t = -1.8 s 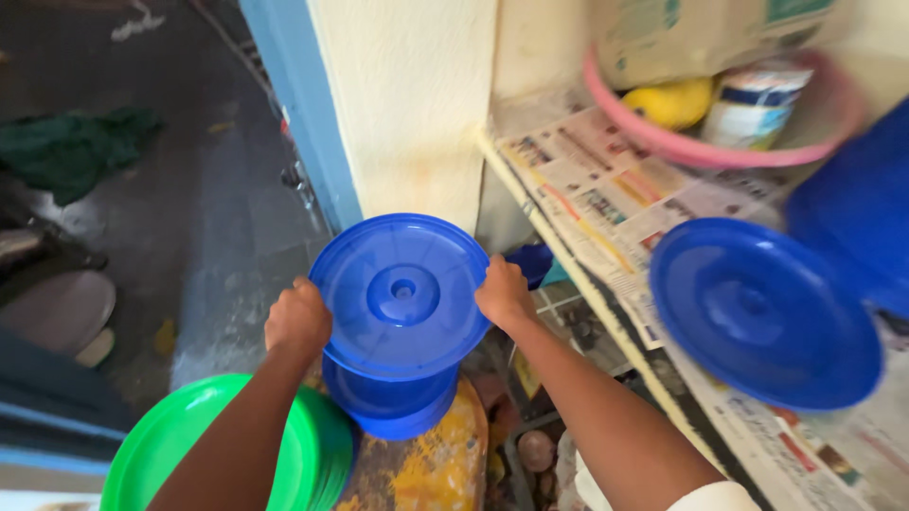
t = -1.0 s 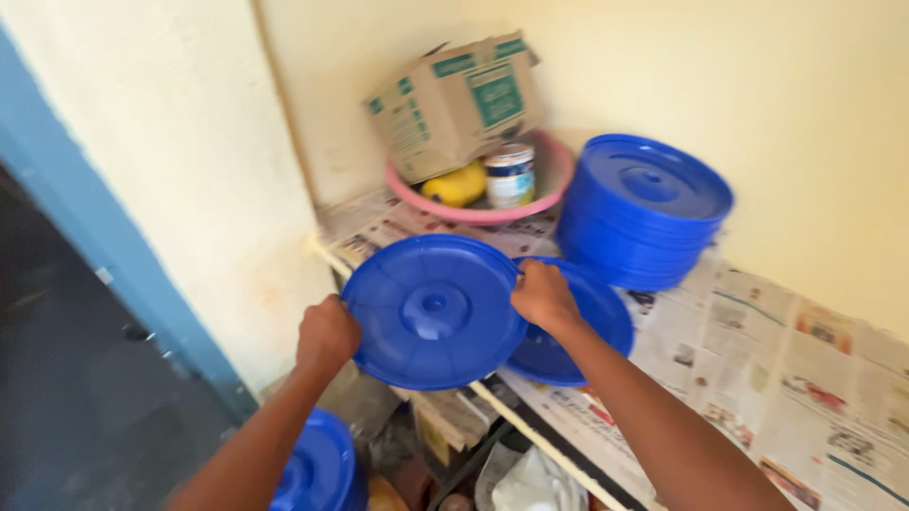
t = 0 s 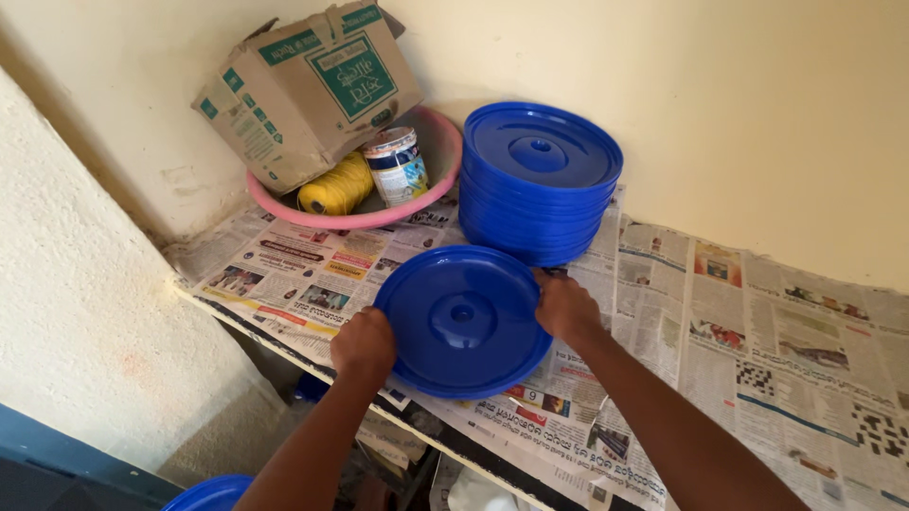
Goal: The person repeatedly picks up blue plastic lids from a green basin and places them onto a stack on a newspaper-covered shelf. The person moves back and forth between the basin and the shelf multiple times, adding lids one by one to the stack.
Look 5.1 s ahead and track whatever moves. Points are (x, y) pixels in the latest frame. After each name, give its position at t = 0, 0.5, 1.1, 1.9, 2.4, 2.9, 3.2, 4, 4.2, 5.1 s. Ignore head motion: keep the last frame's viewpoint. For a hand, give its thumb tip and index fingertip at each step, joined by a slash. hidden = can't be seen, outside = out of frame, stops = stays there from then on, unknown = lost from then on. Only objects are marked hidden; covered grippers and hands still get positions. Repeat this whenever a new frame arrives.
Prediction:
blue plastic lid: (462, 318) (462, 317) (457, 315) (456, 315) (454, 312) (490, 304) stops
blue plastic lid: (210, 497) (210, 497) (210, 497) (210, 497) (210, 497) (210, 497) (210, 497) outside outside outside
left hand: (376, 325)/(368, 323) (377, 325)/(363, 307) (375, 322)/(362, 306) (381, 321)/(374, 319) (341, 323)/(302, 331) (112, 486)/outside outside outside outside outside
right hand: (545, 297)/(531, 268) (536, 306)/(535, 267) (534, 303)/(535, 268) (540, 298)/(534, 263) (512, 276)/(524, 258) (291, 330)/(304, 312) (202, 432)/(220, 412) outside/(269, 482) outside/(262, 499) (269, 504)/(275, 499)

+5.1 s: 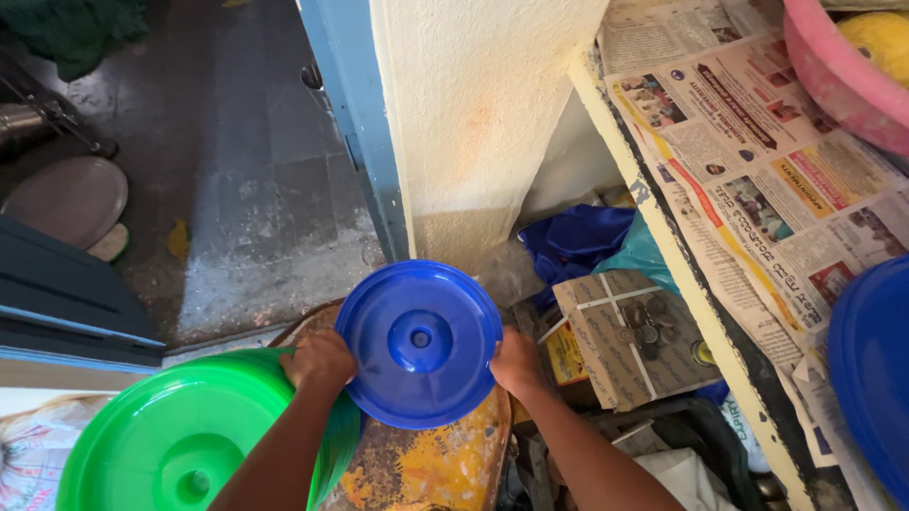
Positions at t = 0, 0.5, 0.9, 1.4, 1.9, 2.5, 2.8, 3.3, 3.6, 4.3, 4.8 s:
blue plastic lid: (420, 341) (419, 340) (425, 336) (467, 317) (604, 275) (830, 344) (880, 382) outside (906, 382) (897, 377) (893, 372)
left hand: (334, 347)/(324, 337) (341, 355)/(322, 342) (348, 354)/(317, 334) (363, 319)/(347, 301) (516, 256)/(500, 237) (865, 298)/(816, 293) outside/(892, 330) outside outside outside outside
right hand: (498, 343)/(501, 342) (504, 349)/(507, 333) (510, 354)/(519, 330) (590, 324)/(596, 317) (862, 333)/(856, 320) outside outside outside outside outside outside

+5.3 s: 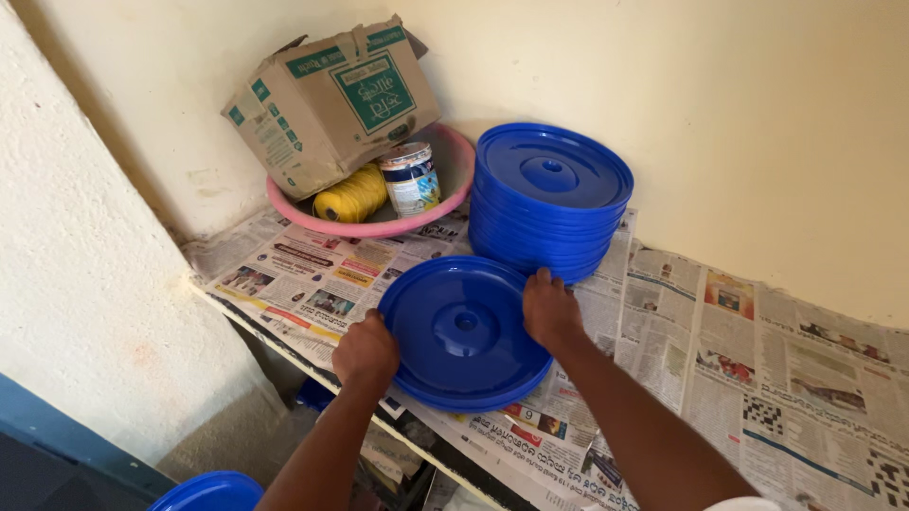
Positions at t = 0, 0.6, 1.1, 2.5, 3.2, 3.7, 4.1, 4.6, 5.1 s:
blue plastic lid: (207, 495) (207, 495) (207, 495) outside outside (144, 468) (213, 342) (426, 308) (461, 321)
left hand: (379, 321)/(374, 327) (255, 339)/(239, 356) outside outside outside outside (36, 380)/(40, 396) (319, 329)/(317, 325) (376, 332)/(373, 338)
right hand: (534, 308)/(537, 290) (385, 278)/(397, 261) (182, 406)/(202, 395) (256, 499)/(260, 492) (245, 484)/(250, 478) (241, 404)/(245, 392) (316, 304)/(322, 277) (509, 297)/(514, 278) (541, 297)/(556, 285)

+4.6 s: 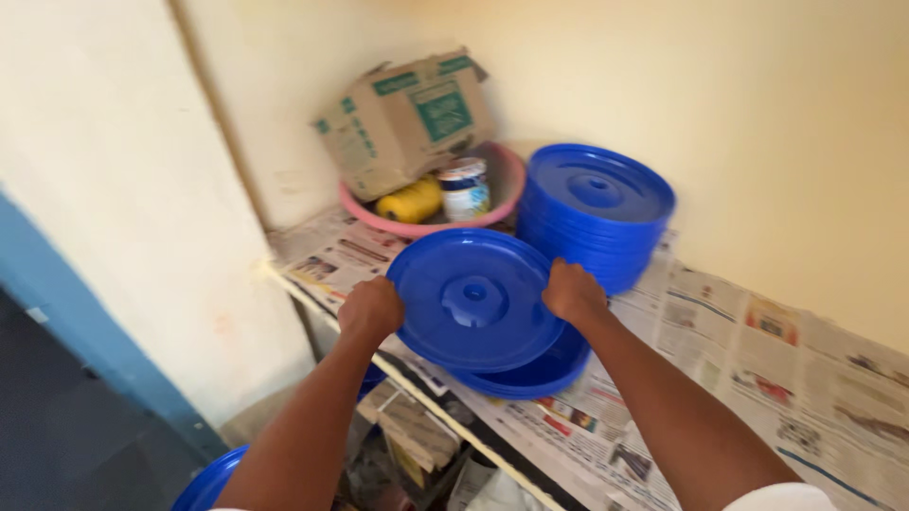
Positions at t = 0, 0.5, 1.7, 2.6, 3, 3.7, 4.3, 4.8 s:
blue plastic lid: (474, 297) (502, 316) (498, 320) (504, 320) (520, 328) stops
blue plastic lid: (210, 485) (210, 485) (210, 485) (210, 485) (210, 485) (210, 485) (233, 481) (237, 487)
left hand: (387, 298)/(384, 296) (432, 308)/(428, 314) (438, 308)/(420, 300) (442, 308)/(428, 311) (368, 309)/(347, 335) outside outside outside
right hand: (552, 288)/(557, 274) (580, 295)/(595, 286) (581, 303)/(593, 286) (582, 306)/(589, 290) (497, 270)/(503, 268) (291, 394)/(300, 386) (306, 466)/(319, 459) (310, 469)/(321, 469)

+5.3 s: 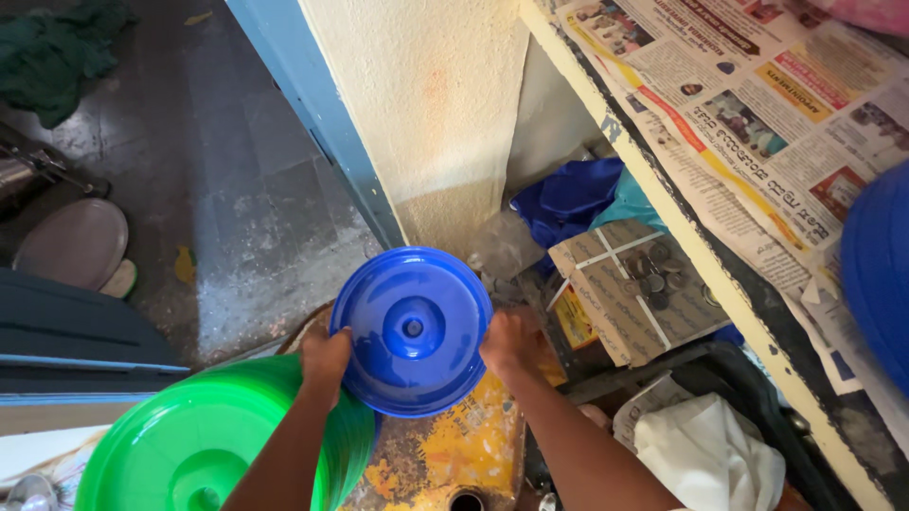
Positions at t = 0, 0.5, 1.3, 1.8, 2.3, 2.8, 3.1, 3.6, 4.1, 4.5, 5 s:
blue plastic lid: (412, 329) (417, 327) (449, 202) (833, 116) outside outside outside outside outside (905, 273) (906, 276)
left hand: (347, 333)/(331, 330) (367, 339)/(350, 337) (190, 158)/(237, 224) outside/(663, 57) outside outside outside outside outside outside outside
right hand: (489, 339)/(493, 334) (490, 323)/(495, 320) (640, 134)/(634, 120) outside outside outside outside outside outside outside outside

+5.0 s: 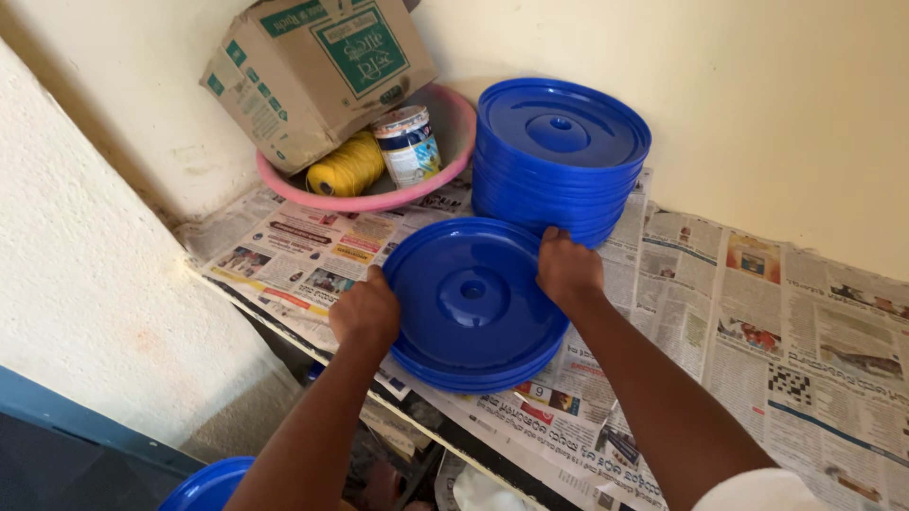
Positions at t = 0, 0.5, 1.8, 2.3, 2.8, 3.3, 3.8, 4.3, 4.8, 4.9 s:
blue plastic lid: (473, 295) (471, 293) (510, 291) stops
blue plastic lid: (209, 488) (209, 488) (209, 488) outside outside outside outside outside outside outside
left hand: (376, 286)/(371, 283) (370, 287)/(365, 291) (154, 448)/(154, 492) outside outside outside outside outside outside outside
right hand: (548, 270)/(557, 244) (545, 266)/(553, 243) (243, 264)/(258, 258) (218, 451)/(238, 449) (261, 510)/(285, 468) outside/(287, 486) outside/(279, 476) outside/(276, 466) (259, 498)/(269, 492) (258, 495)/(266, 489)

